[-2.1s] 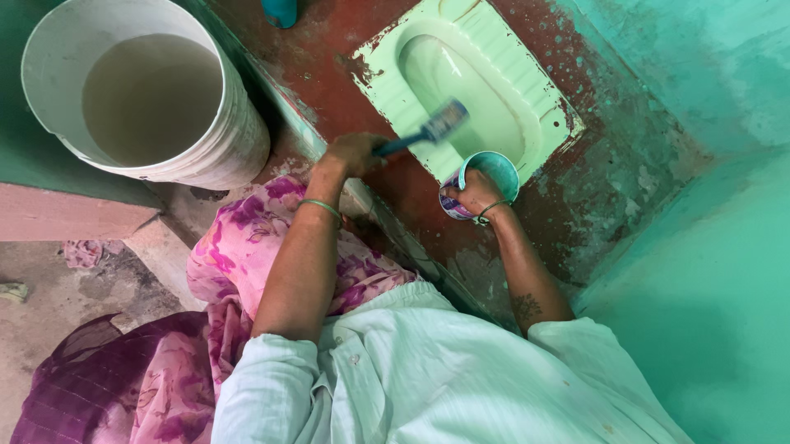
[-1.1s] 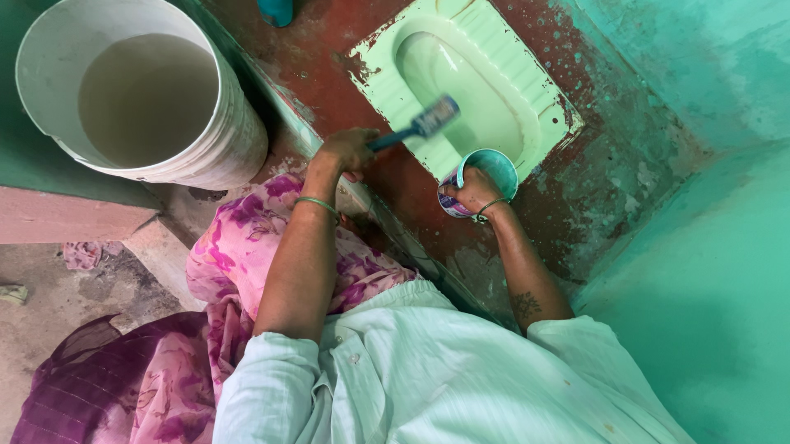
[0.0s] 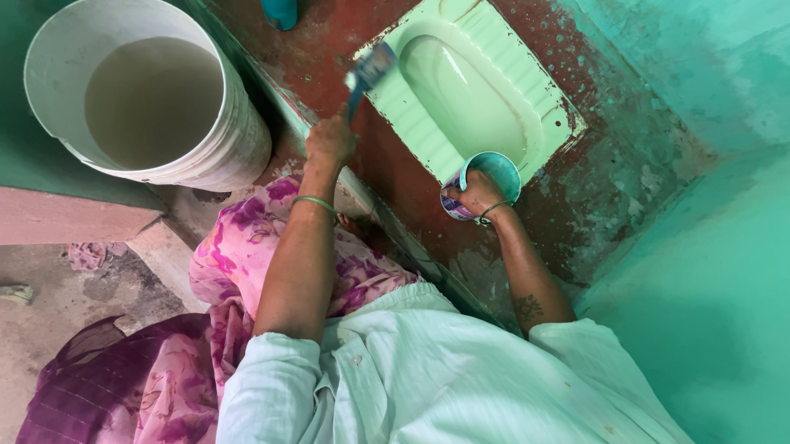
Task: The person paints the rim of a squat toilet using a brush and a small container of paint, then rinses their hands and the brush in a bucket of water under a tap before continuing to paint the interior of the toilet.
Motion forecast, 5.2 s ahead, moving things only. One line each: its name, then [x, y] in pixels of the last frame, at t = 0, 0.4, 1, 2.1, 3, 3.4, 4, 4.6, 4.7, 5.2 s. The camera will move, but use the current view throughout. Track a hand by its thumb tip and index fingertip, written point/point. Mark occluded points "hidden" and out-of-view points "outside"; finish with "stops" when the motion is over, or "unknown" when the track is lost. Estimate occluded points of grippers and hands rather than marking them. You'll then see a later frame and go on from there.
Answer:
blue scrub brush: [363, 83] [420, 135] [424, 145] [393, 95] [368, 80] [427, 159] [400, 113] [367, 81] [384, 96] [394, 95]
left hand: [356, 137]/[343, 105] [376, 158]/[385, 142] [376, 168]/[390, 152] [365, 132]/[362, 120] [350, 124]/[342, 115] [376, 166]/[378, 159] [369, 146]/[369, 133] [356, 129]/[346, 116] [367, 138]/[358, 125] [366, 133]/[364, 119]

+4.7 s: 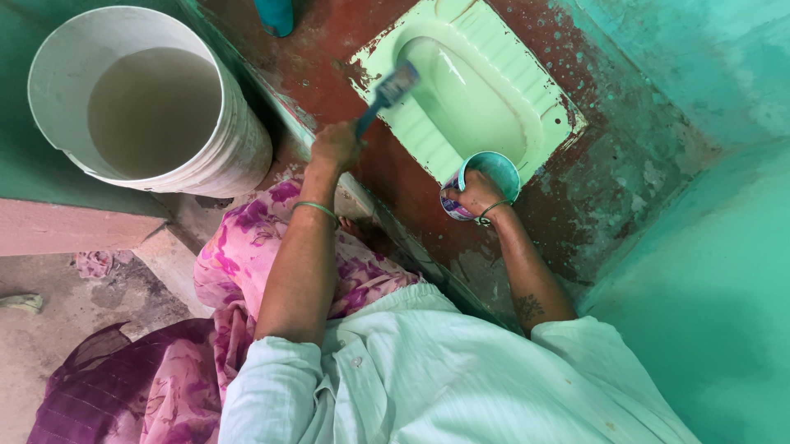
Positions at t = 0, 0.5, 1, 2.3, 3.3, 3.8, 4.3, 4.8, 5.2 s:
blue scrub brush: [383, 100] [393, 99] [422, 143] [354, 80] [417, 134] [360, 86] [425, 152] [394, 111] [405, 120]
left hand: [367, 142]/[358, 129] [366, 137]/[363, 124] [379, 162]/[385, 153] [352, 125]/[337, 118] [374, 155]/[378, 145] [352, 127]/[344, 117] [376, 160]/[380, 155] [366, 139]/[364, 130] [371, 141]/[371, 133]

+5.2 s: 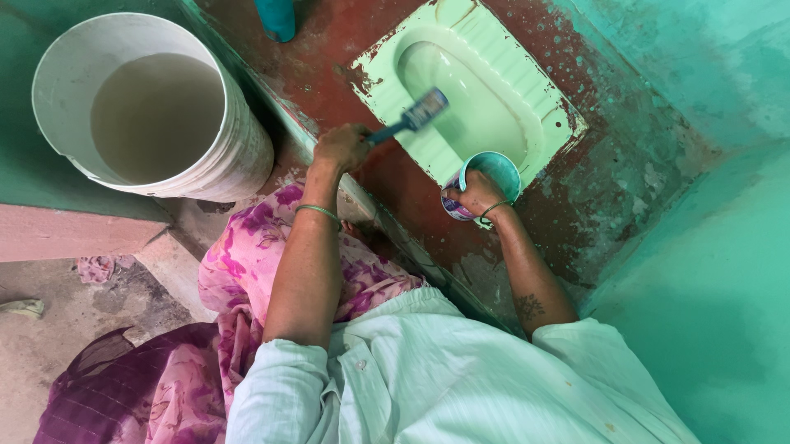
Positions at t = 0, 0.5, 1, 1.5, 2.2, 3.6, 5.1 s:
blue scrub brush: [406, 122] [420, 146] [366, 92] [415, 132] [424, 145] [418, 139] [383, 103]
left hand: [372, 143]/[372, 135] [375, 160]/[379, 157] [354, 133]/[338, 127] [371, 159]/[368, 150] [380, 167]/[385, 157] [377, 162]/[380, 154] [360, 137]/[356, 126]

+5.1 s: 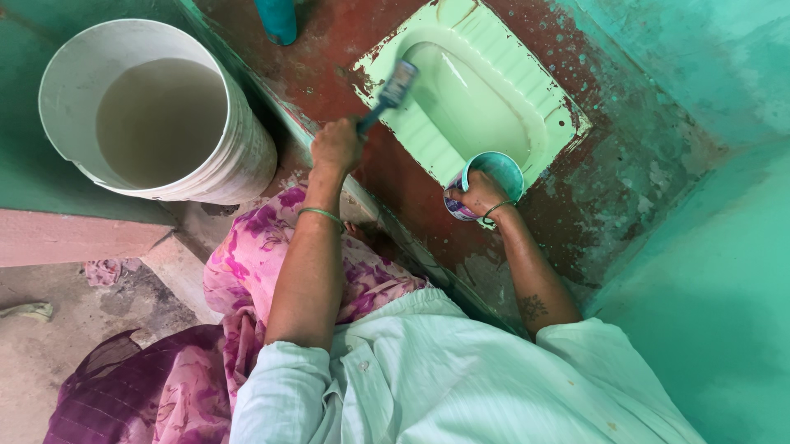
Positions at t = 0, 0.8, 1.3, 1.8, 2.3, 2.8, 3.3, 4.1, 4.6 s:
blue scrub brush: [385, 101] [376, 94] [415, 125] [426, 136] [378, 93] [430, 147] [397, 109] [387, 104] [399, 108]
left hand: [362, 136]/[358, 125] [360, 134]/[354, 121] [381, 150]/[380, 135] [383, 164]/[385, 148] [357, 135]/[350, 122] [379, 168]/[388, 156] [373, 149]/[365, 131] [368, 146]/[361, 128] [372, 147]/[366, 135]

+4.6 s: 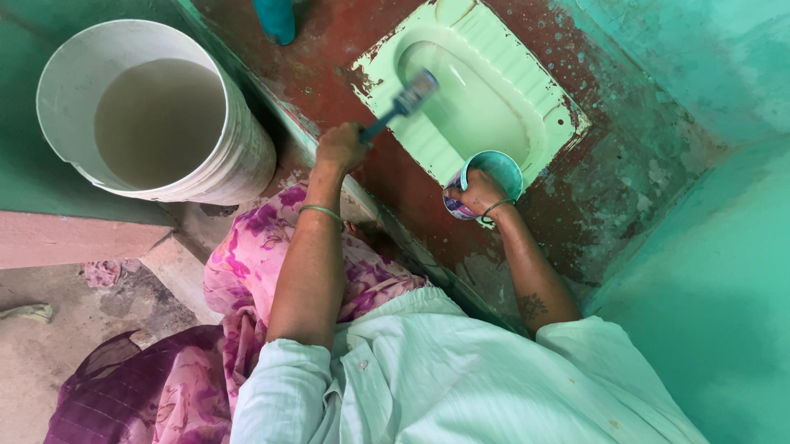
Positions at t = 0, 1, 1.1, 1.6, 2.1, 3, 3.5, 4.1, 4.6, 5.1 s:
blue scrub brush: [399, 107] [357, 84] [367, 94] [403, 113] [421, 140] [429, 147] [386, 100] [371, 84] [432, 149] [392, 105]
left hand: [371, 146]/[365, 135] [344, 131]/[341, 120] [349, 137]/[347, 125] [369, 149]/[369, 134] [378, 165]/[384, 155] [379, 168]/[386, 156] [364, 144]/[358, 130] [355, 134]/[347, 121] [378, 165]/[386, 155] [360, 137]/[360, 130]

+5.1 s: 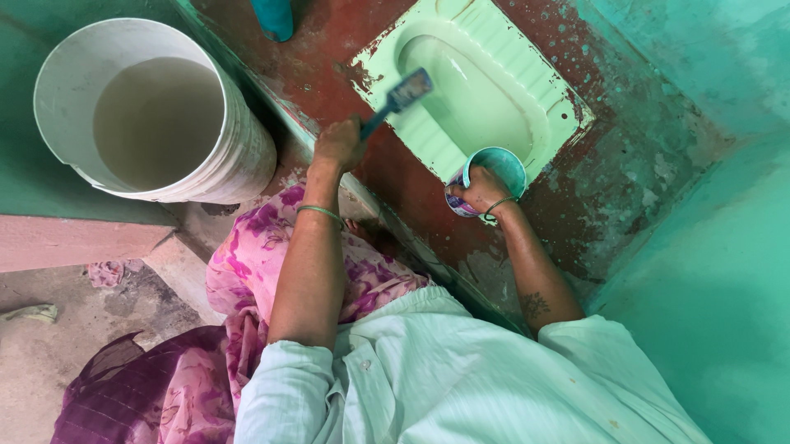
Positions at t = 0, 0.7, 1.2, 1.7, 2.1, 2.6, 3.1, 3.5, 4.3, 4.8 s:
blue scrub brush: [393, 104] [373, 89] [423, 136] [421, 130] [387, 98] [438, 156] [383, 95] [430, 141] [432, 145] [409, 113]
left hand: [360, 136]/[360, 130] [353, 131]/[346, 128] [375, 156]/[381, 151] [379, 160]/[379, 151] [366, 138]/[358, 129] [386, 167]/[393, 162] [366, 136]/[356, 128] [384, 164]/[387, 154] [385, 166]/[386, 152] [382, 148]/[374, 135]

